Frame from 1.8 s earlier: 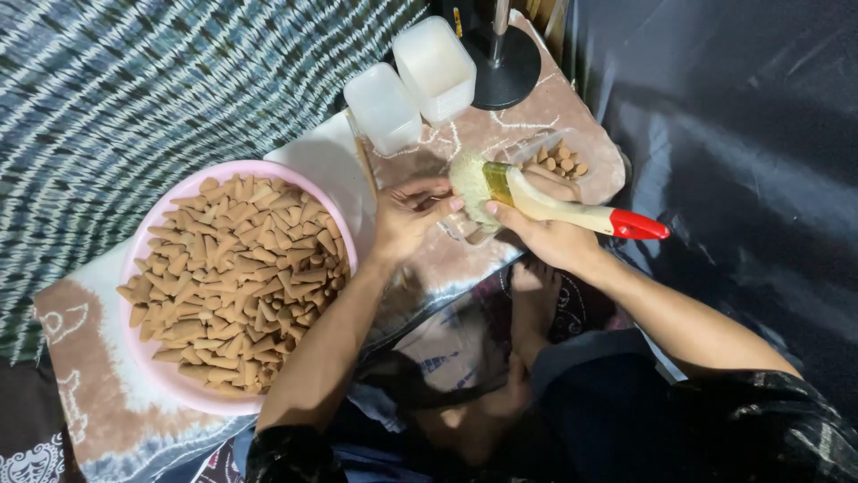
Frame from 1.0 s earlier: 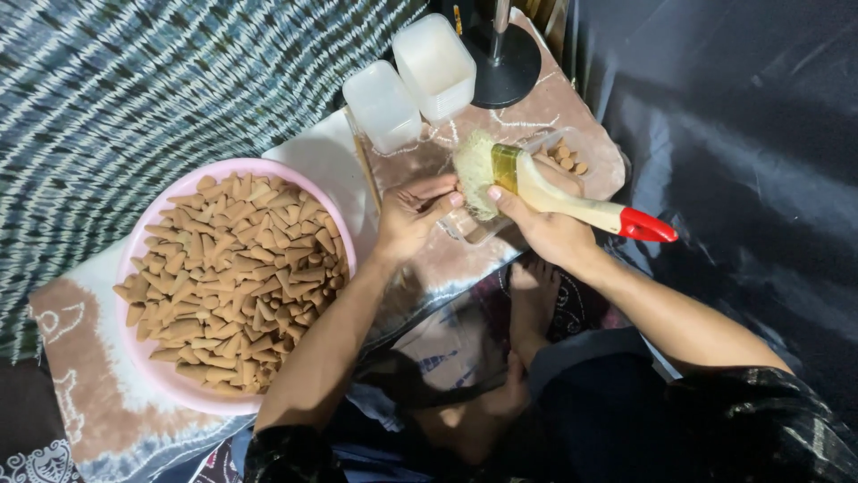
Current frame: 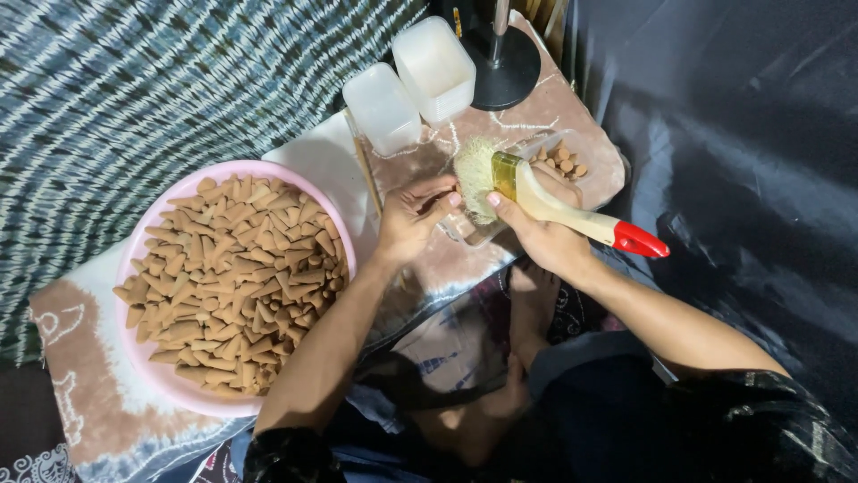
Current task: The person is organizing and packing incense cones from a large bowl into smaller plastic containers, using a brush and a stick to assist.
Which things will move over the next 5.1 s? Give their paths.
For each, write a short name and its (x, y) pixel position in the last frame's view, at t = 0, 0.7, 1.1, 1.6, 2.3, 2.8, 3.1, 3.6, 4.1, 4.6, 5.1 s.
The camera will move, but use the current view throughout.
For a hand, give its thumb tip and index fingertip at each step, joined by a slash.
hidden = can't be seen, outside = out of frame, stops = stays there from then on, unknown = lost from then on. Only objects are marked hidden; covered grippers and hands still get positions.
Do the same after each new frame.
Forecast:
right hand: (489, 195)/(505, 199) (488, 196)/(507, 204) (495, 188)/(514, 193) (498, 187)/(517, 169) (492, 200)/(509, 198) (495, 189)/(511, 176) (498, 205)/(508, 190) (496, 193)/(507, 179) (491, 194)/(501, 177) (495, 202)/(505, 188) (485, 199)/(496, 187)

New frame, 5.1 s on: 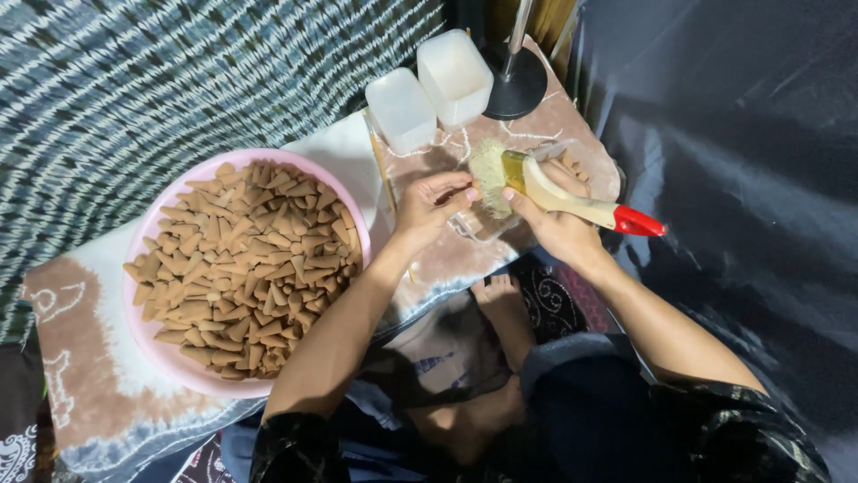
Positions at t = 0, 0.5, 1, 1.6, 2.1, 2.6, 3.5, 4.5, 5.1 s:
wide paintbrush with red-tipped handle: (560, 199) (562, 200) (556, 231) (555, 239) (584, 219) (655, 196) (623, 210) (538, 214) (537, 215)
clear plastic container of incense cones: (556, 166) (556, 166) (556, 166) (556, 166) (556, 166) (556, 166) (556, 166) (492, 203) (481, 212)
clear plastic container with brown dust: (483, 219) (483, 219) (483, 219) (483, 219) (483, 219) (483, 219) (498, 202) (416, 206) (412, 205)
small brown incense cone: (475, 186) (472, 183) (468, 188) (464, 191) (473, 185) (498, 184) (495, 199) hidden hidden
left hand: (474, 192)/(467, 171) (471, 187)/(466, 170) (468, 186)/(466, 175) (465, 185)/(465, 176) (472, 182)/(466, 173) (497, 181)/(495, 166) (517, 244)/(492, 201) (492, 248)/(471, 205) (498, 250)/(487, 221)
right hand: (502, 191)/(512, 180) (508, 197)/(522, 192) (507, 213)/(518, 201) (509, 216)/(520, 202) (534, 197)/(542, 196) (600, 203)/(608, 180) (610, 185)/(605, 180) (521, 204)/(523, 206) (513, 208)/(517, 199)

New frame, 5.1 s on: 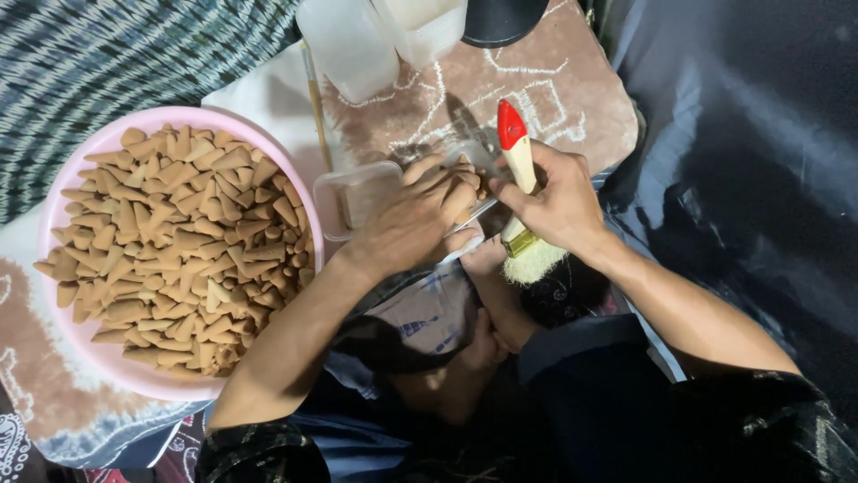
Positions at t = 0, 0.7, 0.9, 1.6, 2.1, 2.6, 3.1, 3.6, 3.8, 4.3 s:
wide paintbrush with red-tipped handle: (526, 195) (528, 209) (529, 210) (536, 213) (531, 217) (532, 216) (534, 215) (523, 214) stops
small brown incense cone: hidden hidden (446, 190) (462, 163) (464, 167) (462, 174) hidden hidden hidden hidden
left hand: (477, 232)/(463, 199) (466, 226)/(451, 205) (446, 190)/(449, 195) (469, 172)/(476, 152) (478, 168)/(481, 157) (468, 171)/(470, 168) (470, 175)/(466, 177) (463, 243)/(446, 197) (460, 247)/(432, 198) (460, 246)/(445, 188)
right hand: (494, 186)/(500, 173) (488, 204)/(499, 203) (491, 205)/(499, 201) (491, 211)/(487, 203) (489, 209)/(491, 205) (493, 211)/(498, 210) (490, 208)/(500, 207) (479, 200)/(482, 175) (478, 210)/(484, 176) (468, 217)/(483, 179)

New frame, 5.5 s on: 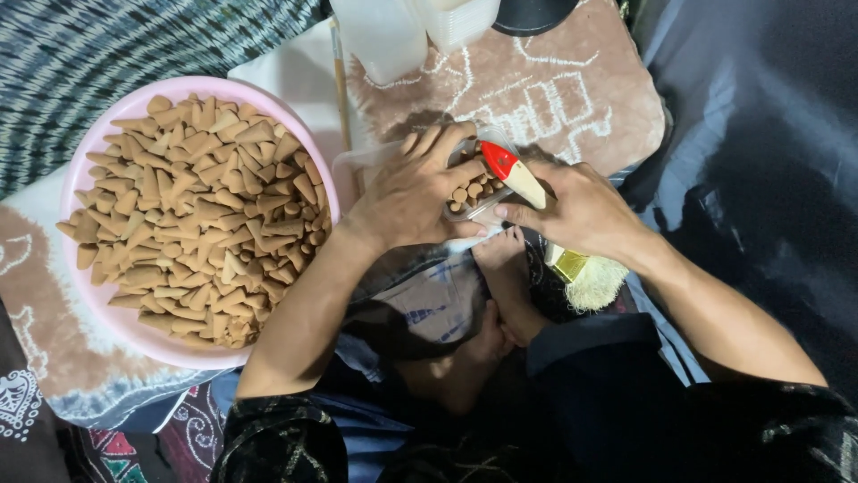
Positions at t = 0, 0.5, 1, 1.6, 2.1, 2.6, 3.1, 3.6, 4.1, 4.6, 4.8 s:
wide paintbrush with red-tipped handle: (550, 219) (555, 227) (595, 160) (580, 123) (614, 109) stops
clear plastic container of incense cones: (473, 185) (474, 184) (480, 175) (479, 170) (479, 172) (486, 174) (215, 283) (29, 405) (39, 392) (36, 374) (36, 374)
left hand: (488, 238)/(481, 176) (484, 238)/(475, 175) (471, 252)/(481, 136) (475, 243)/(475, 119) (468, 225)/(471, 121) (460, 223)/(485, 132) (244, 354)/(112, 282) (65, 428)/outside (59, 413)/outside (20, 412)/outside (51, 333)/(20, 340)
right hand: (497, 219)/(511, 174) (501, 232)/(522, 203) (555, 128)/(571, 124) (540, 173)/(533, 116) (509, 209)/(505, 153) (509, 211)/(514, 143) (267, 297)/(215, 226) (65, 385)/outside (80, 377)/(23, 354) (51, 369)/outside (93, 306)/(14, 257)

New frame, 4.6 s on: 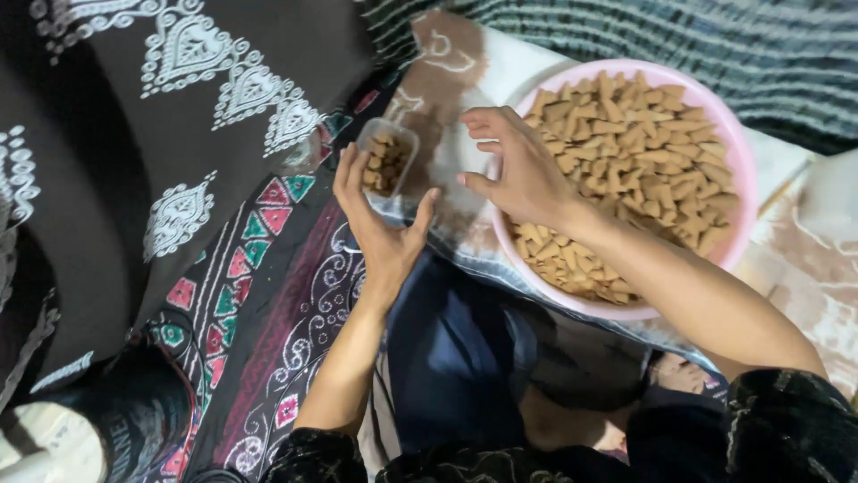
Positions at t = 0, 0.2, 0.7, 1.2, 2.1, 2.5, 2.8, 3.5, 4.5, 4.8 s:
clear plastic container with brown dust: (767, 272) (767, 272) (767, 272) (767, 272) (767, 272) (767, 272) (767, 272) (798, 304) (785, 294) (778, 301)
left hand: (435, 189)/(367, 151) (565, 182)/(555, 169) outside outside outside outside outside (760, 349)/(856, 309) (828, 236)/(792, 235) (827, 233)/(793, 228)
right hand: (465, 179)/(466, 118) (589, 189)/(616, 124) outside outside outside outside outside outside (822, 290)/(816, 274) (756, 230)/(736, 236)

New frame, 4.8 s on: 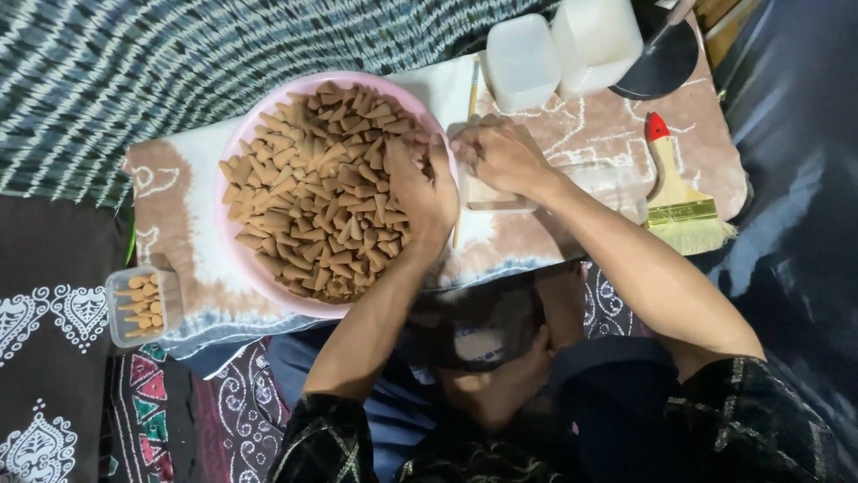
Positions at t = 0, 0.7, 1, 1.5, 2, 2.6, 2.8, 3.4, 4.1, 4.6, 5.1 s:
long thin wooden stick brush: (465, 150) (463, 151) (463, 149) (463, 136) (610, 175) outside outside (706, 278) (717, 270) (732, 271) (705, 271)
left hand: (435, 136)/(427, 144) (432, 134)/(423, 143) (432, 135)/(422, 143) (423, 133)/(420, 144) (431, 141)/(434, 150) (591, 244)/(595, 166) (596, 236)/(609, 163) (589, 226)/(603, 162) (582, 231)/(605, 158) (581, 233)/(604, 166) (583, 229)/(601, 164)
right hand: (450, 148)/(455, 157) (461, 155)/(456, 155) (457, 156)/(458, 146) (461, 121)/(457, 119) (557, 164)/(533, 138) (786, 179)/(732, 207) (759, 187)/(726, 187) (635, 239)/(635, 241) (649, 230)/(632, 229) (652, 229)/(635, 229) (630, 231)/(616, 232)

